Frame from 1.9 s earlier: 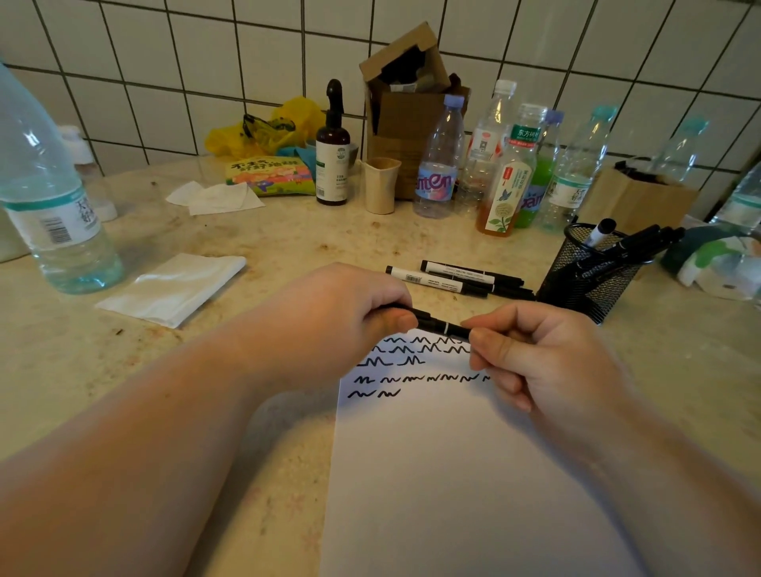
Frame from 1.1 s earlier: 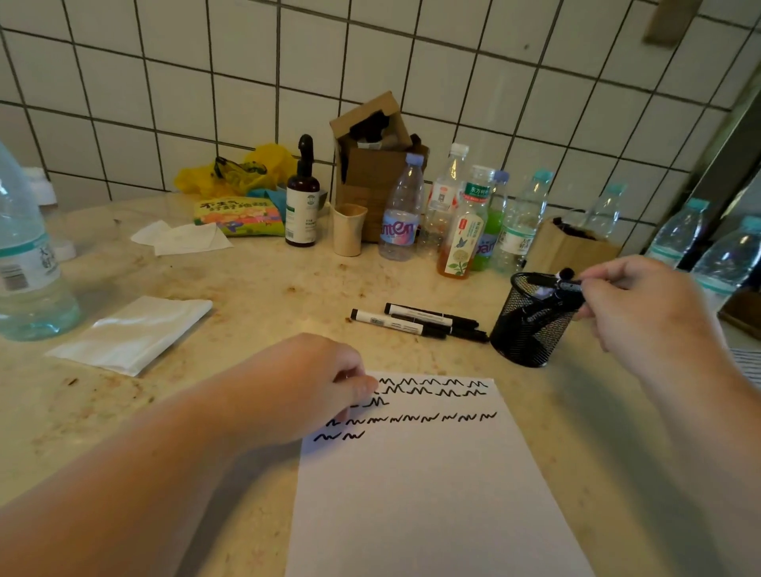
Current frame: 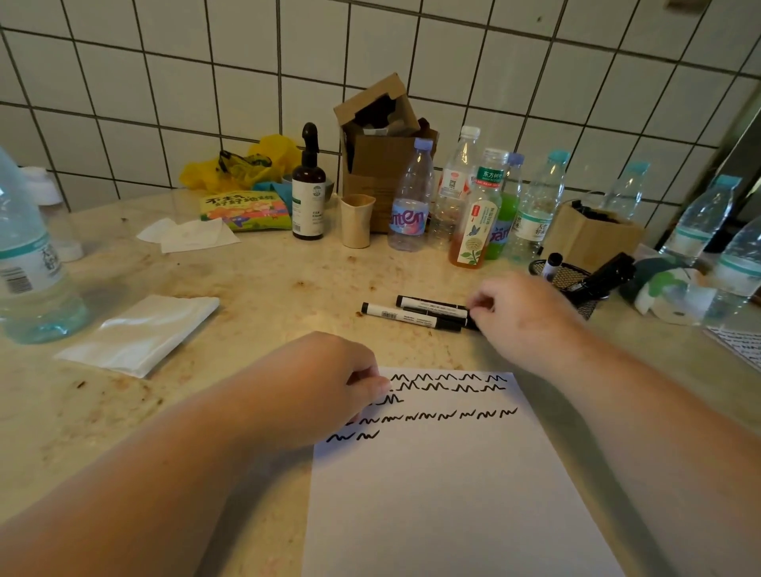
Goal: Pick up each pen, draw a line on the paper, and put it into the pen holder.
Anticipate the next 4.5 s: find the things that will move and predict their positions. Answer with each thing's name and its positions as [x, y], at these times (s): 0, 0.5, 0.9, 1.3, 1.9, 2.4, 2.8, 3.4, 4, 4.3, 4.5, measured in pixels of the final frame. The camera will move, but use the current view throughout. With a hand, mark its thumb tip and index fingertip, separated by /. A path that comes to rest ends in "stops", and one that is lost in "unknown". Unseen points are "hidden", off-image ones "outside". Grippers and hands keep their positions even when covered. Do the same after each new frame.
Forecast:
black marker pen: [464, 324] [456, 322] [456, 337] [459, 368] [472, 383] [473, 397] [464, 405] [485, 393] [491, 363] [460, 365] [439, 378]
left hand: [390, 375]/[372, 401] [389, 372]/[374, 396] [381, 370]/[373, 398] [416, 385]/[415, 375] [409, 386]/[405, 419] [384, 364]/[376, 374] [382, 367]/[372, 378] [382, 367]/[371, 381] [394, 370]/[396, 368] [395, 367]/[401, 367] [388, 364]/[393, 367]
right hand: [474, 305]/[465, 302] [476, 326]/[474, 312] [449, 344]/[436, 343] [449, 363]/[428, 361] [451, 359]/[438, 382] [440, 378]/[432, 401] [435, 393]/[420, 414] [455, 381]/[444, 401] [484, 343]/[464, 355] [465, 364]/[456, 362] [444, 383]/[442, 379]

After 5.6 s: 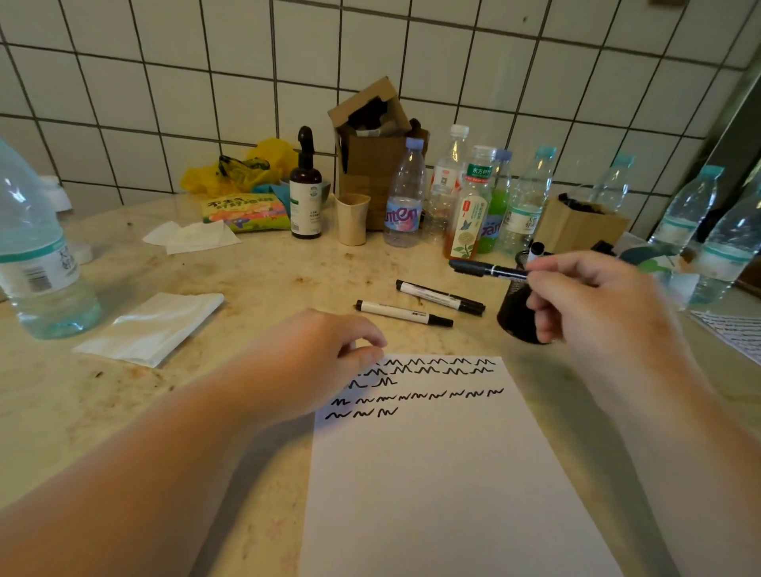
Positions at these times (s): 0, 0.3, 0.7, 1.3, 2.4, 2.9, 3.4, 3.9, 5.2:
black marker pen: [529, 275] [592, 249] [572, 274] hidden hidden hidden hidden hidden hidden
black marker pen: [446, 295] [446, 295] [446, 295] [439, 292] [475, 345] [470, 354] [527, 345] [479, 375] [500, 347]
left hand: [383, 343]/[392, 337] [386, 346]/[394, 344] [385, 350]/[391, 348] [389, 351]/[396, 354] [398, 343]/[408, 354] [415, 372]/[420, 384] [381, 342]/[384, 383] [384, 365]/[372, 373] [390, 362]/[394, 359]
right hand: [534, 275]/[522, 268] [598, 232]/[588, 238] [578, 224]/[589, 227] [460, 296]/[447, 279] [442, 363]/[437, 359] [434, 346]/[434, 369] [483, 335]/[476, 350] [445, 375]/[442, 389] [469, 337]/[467, 347]

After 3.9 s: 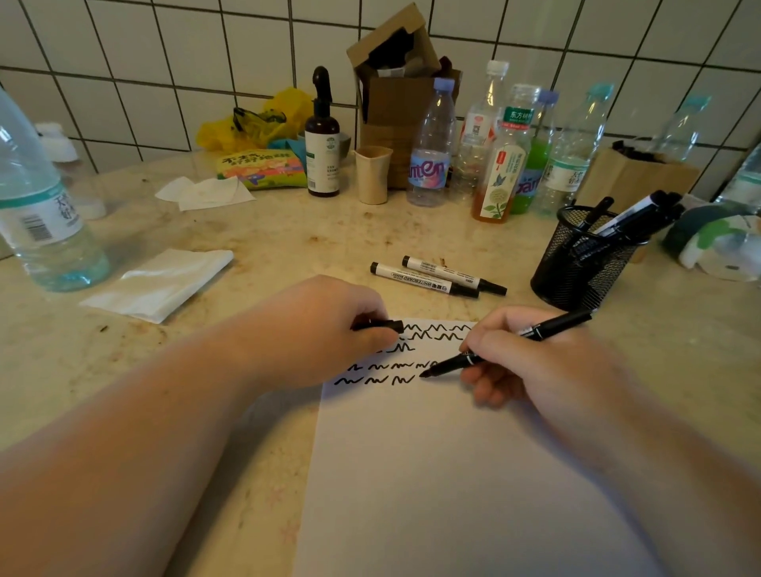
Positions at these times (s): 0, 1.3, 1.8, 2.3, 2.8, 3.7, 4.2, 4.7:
black marker pen: [509, 344] [537, 312] [482, 317] [465, 337] [465, 334] [678, 187] [639, 205] hidden
left hand: [400, 330]/[387, 338] [407, 326]/[412, 324] [411, 326]/[422, 314] [417, 341]/[404, 331] [418, 339]/[403, 327] [411, 322]/[407, 314] [409, 322]/[405, 323] [401, 318]/[403, 323]
right hand: [468, 342]/[464, 358] [499, 301]/[496, 311] [494, 312]/[481, 309] [459, 335]/[459, 330] [457, 327]/[464, 339] [700, 178]/[679, 171] [675, 156]/[697, 137] [440, 272]/[435, 264]

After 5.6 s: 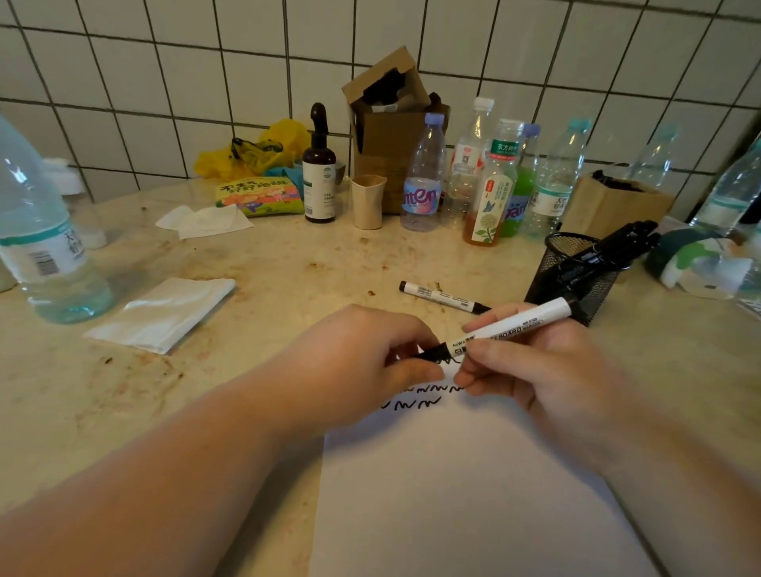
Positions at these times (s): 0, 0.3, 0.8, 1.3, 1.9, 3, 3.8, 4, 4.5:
white marker with black cap: [499, 331] [502, 339] [595, 323] [519, 363] [520, 363] [486, 343] [472, 369] [474, 365] [601, 247]
left hand: [445, 365]/[446, 347] [448, 365]/[447, 350] [399, 340]/[398, 362] [402, 346]/[392, 358] [400, 345]/[392, 357] [413, 354]/[418, 347] [417, 355]/[415, 371] [420, 350]/[422, 360] [406, 330]/[406, 317]
right hand: [469, 354]/[463, 336] [464, 328]/[473, 349] [541, 313]/[570, 338] [473, 354]/[483, 380] [474, 359]/[485, 383] [507, 334]/[479, 336] [461, 366]/[458, 362] [462, 360]/[461, 355] [606, 246]/[592, 236]

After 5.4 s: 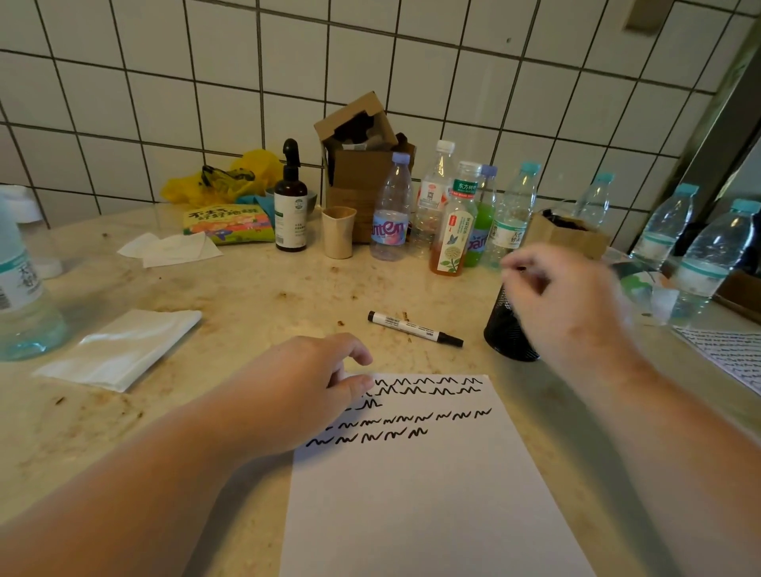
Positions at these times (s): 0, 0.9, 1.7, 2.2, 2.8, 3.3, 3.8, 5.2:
white marker with black cap: [415, 330] [459, 335] [436, 395] [437, 403] [469, 383] [490, 396] [492, 393] [471, 373]
left hand: [376, 371]/[377, 360] [373, 375]/[367, 387] [392, 390]/[397, 385] [390, 387]/[381, 399] [364, 364]/[362, 374] [366, 380]/[357, 392] [368, 384]/[357, 397] [375, 378]/[374, 389]
right hand: [505, 272]/[499, 262] [444, 345]/[446, 349] [445, 390]/[427, 388] [432, 399]/[402, 394] [480, 388]/[439, 366] [475, 354]/[442, 403] [457, 386]/[459, 410] [480, 357]/[454, 370]

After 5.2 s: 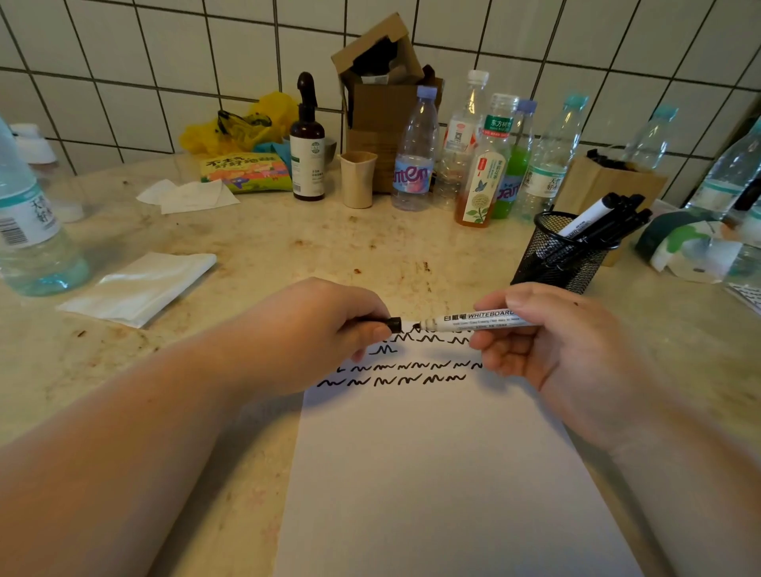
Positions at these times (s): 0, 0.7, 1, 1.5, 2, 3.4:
white marker with black cap: [583, 220] [583, 220] [583, 220] [583, 220] [583, 220] [559, 214]
white marker with black cap: [493, 319] [454, 337] [455, 336] [490, 302] [649, 198] [576, 220]
left hand: [389, 322]/[388, 334] [397, 326]/[399, 344] [399, 323]/[399, 336] [377, 303]/[383, 307] [381, 328]/[373, 344] [378, 322]/[389, 327]
right hand: [504, 302]/[474, 314] [462, 332]/[449, 335] [460, 335]/[450, 336] [509, 308]/[488, 301] [664, 187]/[656, 183] [525, 257]/[563, 229]

